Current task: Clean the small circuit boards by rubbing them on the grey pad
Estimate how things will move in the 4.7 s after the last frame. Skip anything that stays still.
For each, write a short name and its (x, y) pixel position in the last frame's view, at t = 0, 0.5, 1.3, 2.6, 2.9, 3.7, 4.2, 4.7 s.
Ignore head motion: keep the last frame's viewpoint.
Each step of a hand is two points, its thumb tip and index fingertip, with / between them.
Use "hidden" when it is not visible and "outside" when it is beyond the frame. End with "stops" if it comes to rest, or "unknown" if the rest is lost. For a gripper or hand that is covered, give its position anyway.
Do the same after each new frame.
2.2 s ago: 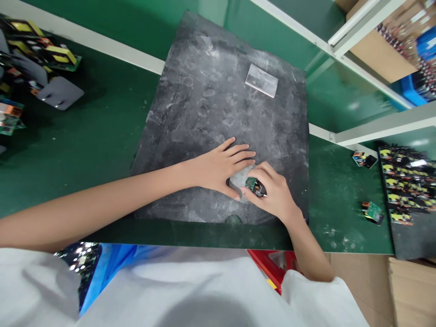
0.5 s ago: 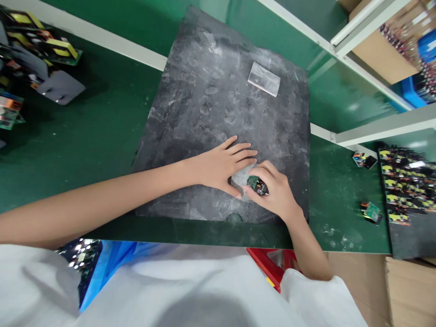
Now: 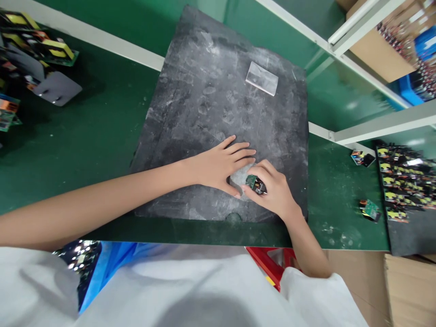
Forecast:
small green circuit board: (256, 184) (256, 184) (249, 189) (248, 190) (249, 187) stops

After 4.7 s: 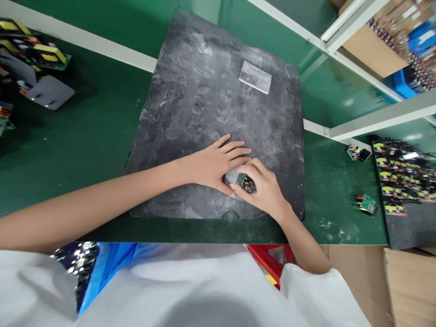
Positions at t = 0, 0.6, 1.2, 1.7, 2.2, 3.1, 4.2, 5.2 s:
right hand: (234, 183)/(238, 177) (234, 184)/(238, 178) (234, 185)/(238, 178) (235, 185)/(238, 178) (234, 186)/(238, 178) (234, 182)/(240, 178) (238, 176)/(244, 172) (239, 175)/(245, 170)

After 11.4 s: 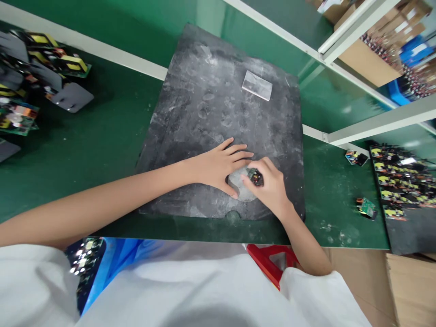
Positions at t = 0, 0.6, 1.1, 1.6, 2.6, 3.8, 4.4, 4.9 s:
small green circuit board: (255, 177) (251, 180) (253, 175) (251, 177) (252, 176) (247, 186) (244, 192) (259, 171)
right hand: (242, 175)/(247, 172) (241, 175)/(246, 171) (240, 175)/(245, 171) (241, 173)/(246, 170) (240, 175)/(245, 169) (236, 181)/(241, 178) (235, 186)/(241, 182) (246, 172)/(250, 168)

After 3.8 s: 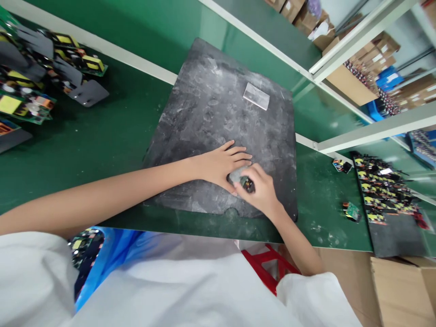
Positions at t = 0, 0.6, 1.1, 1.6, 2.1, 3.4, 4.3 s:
small green circuit board: (247, 184) (244, 190) (259, 171) (251, 179) stops
right hand: (238, 179)/(242, 177) (236, 184)/(242, 181) (247, 171)/(251, 168) (242, 175)/(247, 172) (242, 174)/(247, 170) (241, 177)/(245, 174) (241, 178)/(244, 173)

